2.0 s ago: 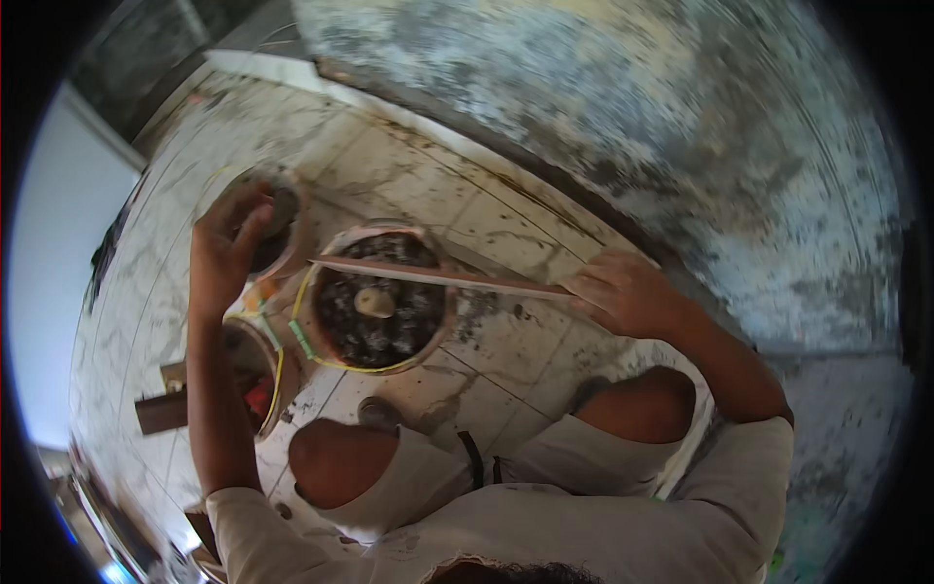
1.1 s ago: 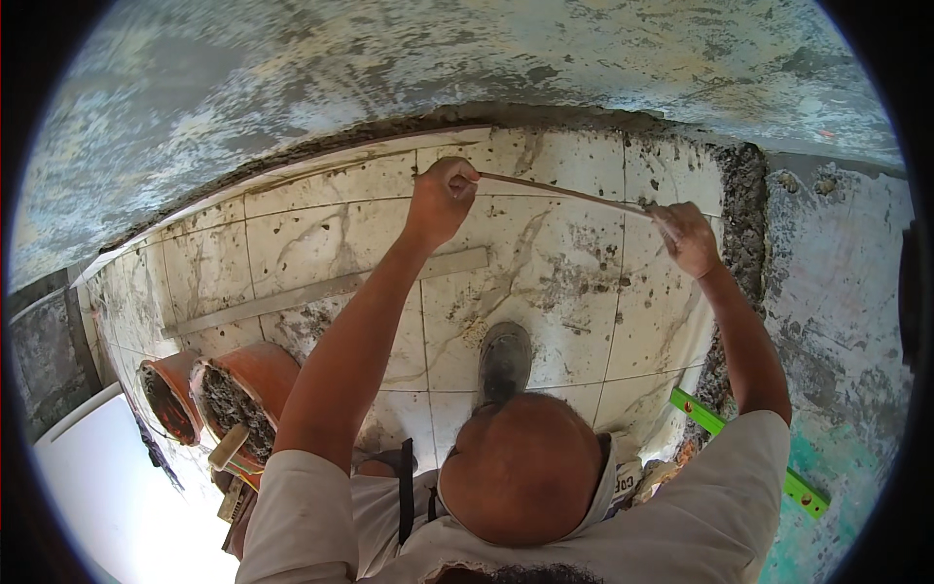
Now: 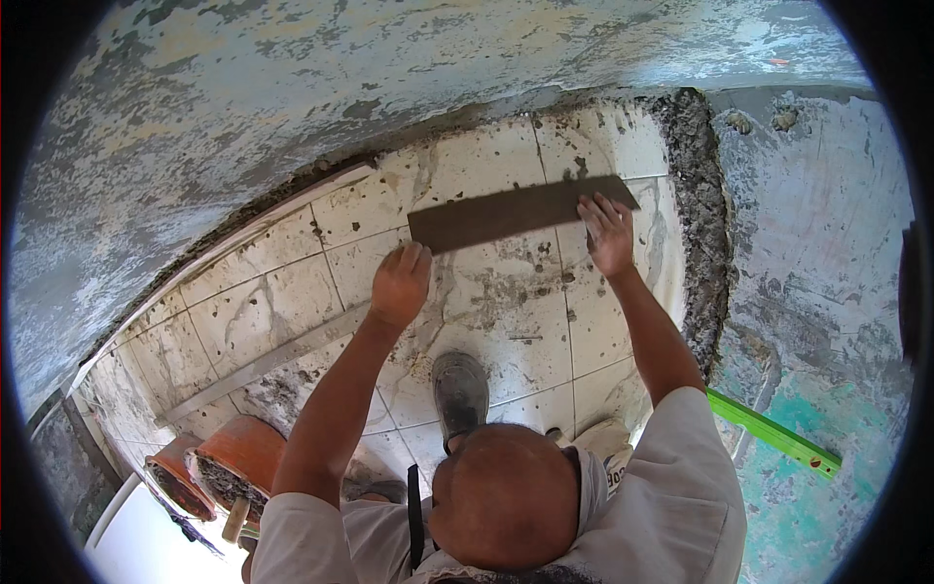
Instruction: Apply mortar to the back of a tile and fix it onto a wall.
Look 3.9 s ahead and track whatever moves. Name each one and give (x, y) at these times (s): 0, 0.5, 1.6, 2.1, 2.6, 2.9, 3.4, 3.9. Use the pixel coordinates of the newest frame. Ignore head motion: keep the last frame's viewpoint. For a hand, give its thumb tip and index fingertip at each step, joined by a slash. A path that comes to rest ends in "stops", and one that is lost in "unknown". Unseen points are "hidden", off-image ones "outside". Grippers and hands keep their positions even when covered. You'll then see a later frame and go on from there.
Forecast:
long white marble-pattern skirting tile: (522, 210) (479, 141) (475, 127) (488, 134) (509, 144) (527, 229) (489, 254) (488, 234)
left hand: (424, 263)/(425, 250) (396, 175)/(390, 170) (378, 156)/(374, 145) (377, 164)/(376, 154) (391, 184)/(391, 169) (410, 280)/(416, 266) (360, 325)/(365, 315) (345, 282)/(347, 270)
right hand: (593, 228)/(581, 205) (584, 139)/(568, 122) (570, 118)/(611, 104) (572, 137)/(615, 129) (587, 141)/(618, 128) (628, 212)/(626, 184) (609, 135)/(623, 137) (629, 161)/(603, 155)

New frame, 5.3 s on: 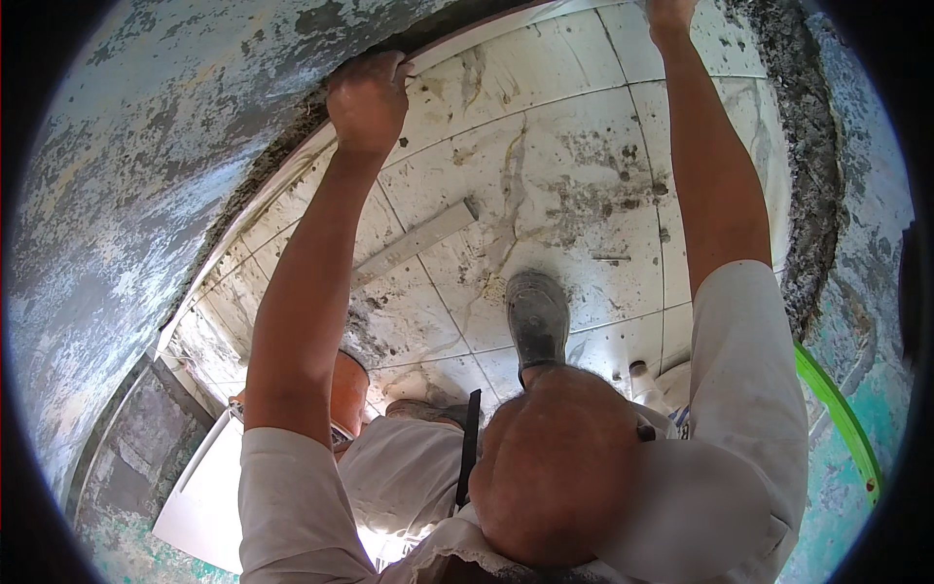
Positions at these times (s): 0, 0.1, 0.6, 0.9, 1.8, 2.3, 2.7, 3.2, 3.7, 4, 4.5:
long white marble-pattern skirting tile: (511, 22) (502, 23) (505, 19) (508, 17) (493, 25) (505, 31) (518, 21) (508, 24) (490, 28) (473, 33) outside

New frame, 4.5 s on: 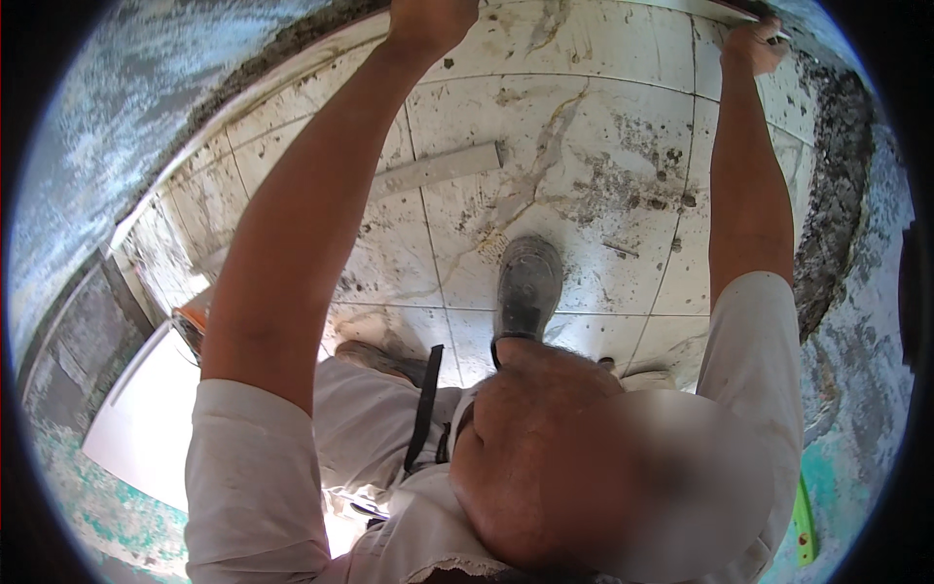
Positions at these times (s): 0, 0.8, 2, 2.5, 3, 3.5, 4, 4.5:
long white marble-pattern skirting tile: (679, 4) outside outside outside outside (644, 1) outside outside
left hand: outside outside outside outside outside outside (441, 44)/(427, 3) (355, 213)/(333, 192)
right hand: (771, 20)/(773, 34) (774, 17)/(781, 42) (778, 23)/(782, 32) (774, 20)/(775, 23) (763, 30)/(771, 28) (752, 25)/(771, 35) outside/(704, 11) outside

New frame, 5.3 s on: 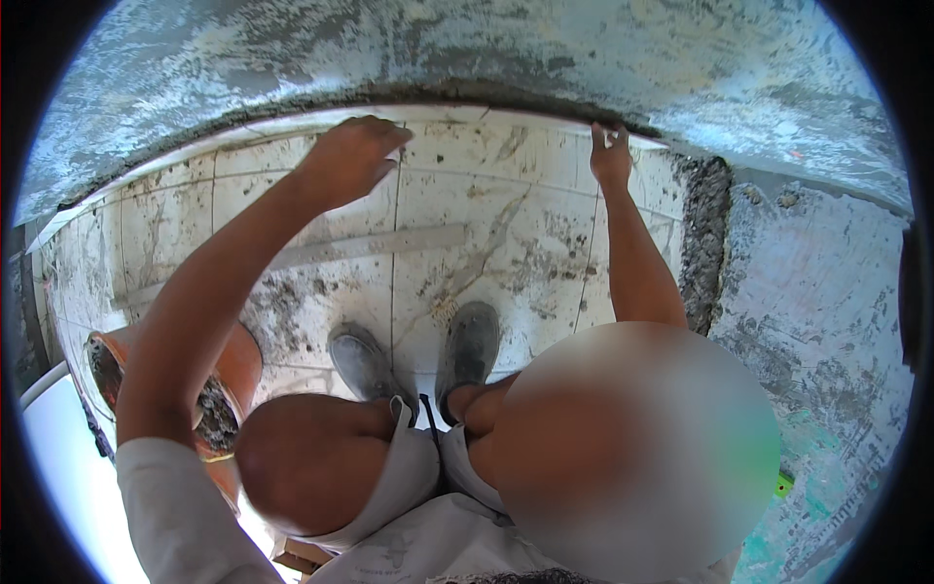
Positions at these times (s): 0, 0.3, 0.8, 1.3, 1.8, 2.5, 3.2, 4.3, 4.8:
long white marble-pattern skirting tile: (562, 124) (560, 125) (569, 126) (571, 128) (575, 124) (535, 114) (486, 106) (478, 105) (556, 125)
left hand: (388, 167)/(405, 136) (454, 140)/(467, 116) (478, 114)/(481, 107) (519, 112)/(471, 127) (516, 100)/(475, 119) (456, 107)/(450, 97) (471, 107)/(468, 92) (461, 105)/(460, 91) (461, 103)/(458, 88)
right hand: (592, 127)/(619, 126) (595, 153)/(615, 125) (631, 147)/(652, 134) (642, 147)/(654, 140) (645, 142)/(656, 138) (630, 144)/(642, 142) (633, 140)/(648, 133) (633, 141)/(647, 134) (629, 140)/(636, 133)

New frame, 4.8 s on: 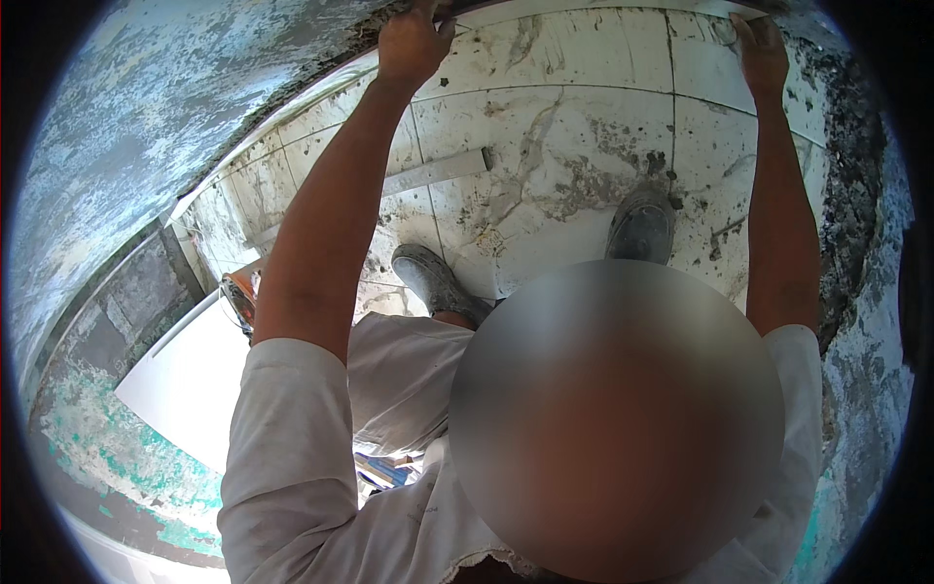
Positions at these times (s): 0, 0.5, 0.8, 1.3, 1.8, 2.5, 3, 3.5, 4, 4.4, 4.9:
long white marble-pattern skirting tile: (598, 3) (598, 1) (559, 3) outside outside (614, 0) (614, 0) (620, 11) (589, 133) (586, 109) (579, 98)
left hand: (448, 18)/(438, 4) (454, 19)/(442, 4) (457, 19)/outside (450, 21)/(440, 5) (454, 21)/(444, 6) (459, 24)/(444, 4) (462, 22)/(447, 4) (473, 30)/(467, 9) (465, 132)/(464, 124) (446, 110)/(455, 95) (450, 110)/(451, 91)
right hand: (731, 17)/(742, 7) (738, 19)/(748, 13) (747, 21)/(760, 8) (738, 18)/(750, 13) (731, 18)/(752, 14) (737, 20)/(756, 18) (741, 24)/(759, 21) (758, 43)/(763, 40) (721, 132)/(733, 121) (737, 136)/(746, 125) (728, 135)/(737, 125)

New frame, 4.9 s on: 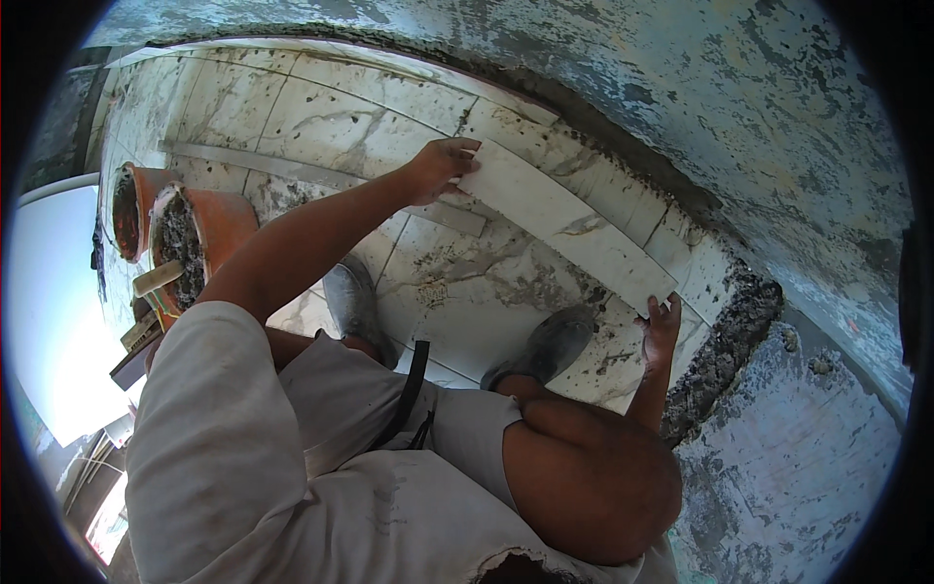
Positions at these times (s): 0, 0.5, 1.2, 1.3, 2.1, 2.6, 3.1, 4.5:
long white marble-pattern skirting tile: (574, 223) (574, 236) (578, 254) (578, 253) (591, 251) (593, 258) (614, 285) (617, 216)
left hand: (478, 167)/(482, 150) (493, 186)/(482, 151) (500, 138)/(477, 105) (503, 140)/(481, 107) (524, 167)/(517, 152) (531, 179)/(526, 168) (589, 175)/(552, 148) (548, 182)/(554, 152)
right hand: (652, 296)/(659, 292) (646, 299)/(652, 297) (647, 310)/(652, 298) (648, 310)/(653, 299) (649, 309)/(655, 296) (648, 335)/(654, 319) (628, 336)/(634, 340) (654, 263)/(666, 266)

